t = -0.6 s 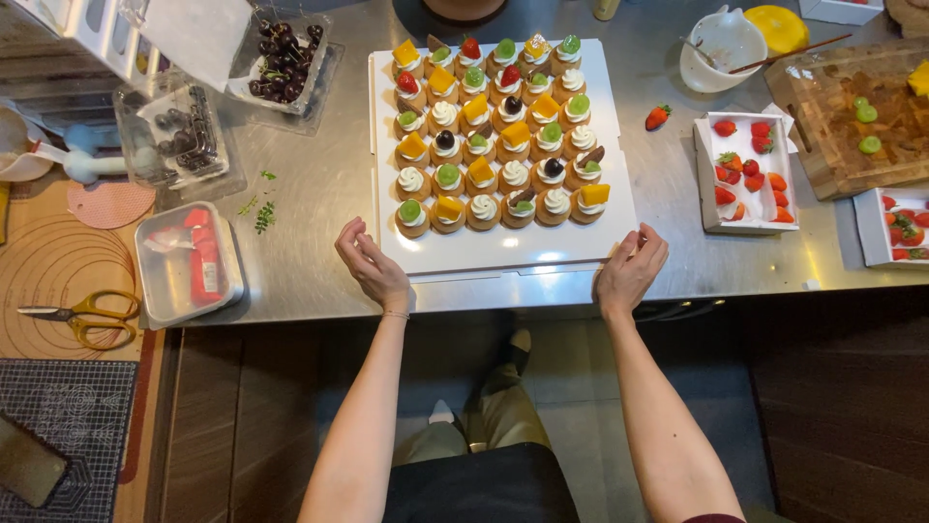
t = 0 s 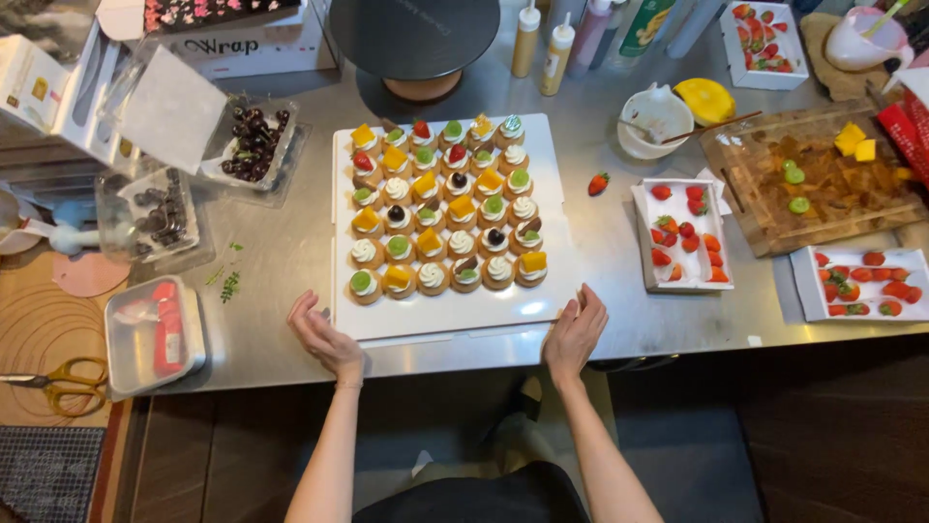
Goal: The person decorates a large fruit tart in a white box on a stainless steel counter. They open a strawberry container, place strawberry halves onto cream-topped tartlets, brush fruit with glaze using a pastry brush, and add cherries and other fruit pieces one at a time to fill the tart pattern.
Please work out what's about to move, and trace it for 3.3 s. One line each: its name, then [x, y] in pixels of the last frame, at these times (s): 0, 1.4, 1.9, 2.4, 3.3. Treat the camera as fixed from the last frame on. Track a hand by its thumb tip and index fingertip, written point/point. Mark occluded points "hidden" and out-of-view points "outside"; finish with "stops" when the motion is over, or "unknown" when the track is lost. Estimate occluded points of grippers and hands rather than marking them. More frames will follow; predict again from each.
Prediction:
red strawberry: [858, 308] [858, 308] [858, 308] [858, 308] [919, 270]
left hand: [311, 311]/[314, 299] [733, 347]/[738, 366] [777, 407]/[768, 394] [890, 419]/[871, 382] outside
right hand: [571, 301]/[584, 288] [653, 367]/[655, 361] [698, 382]/[693, 372] outside outside

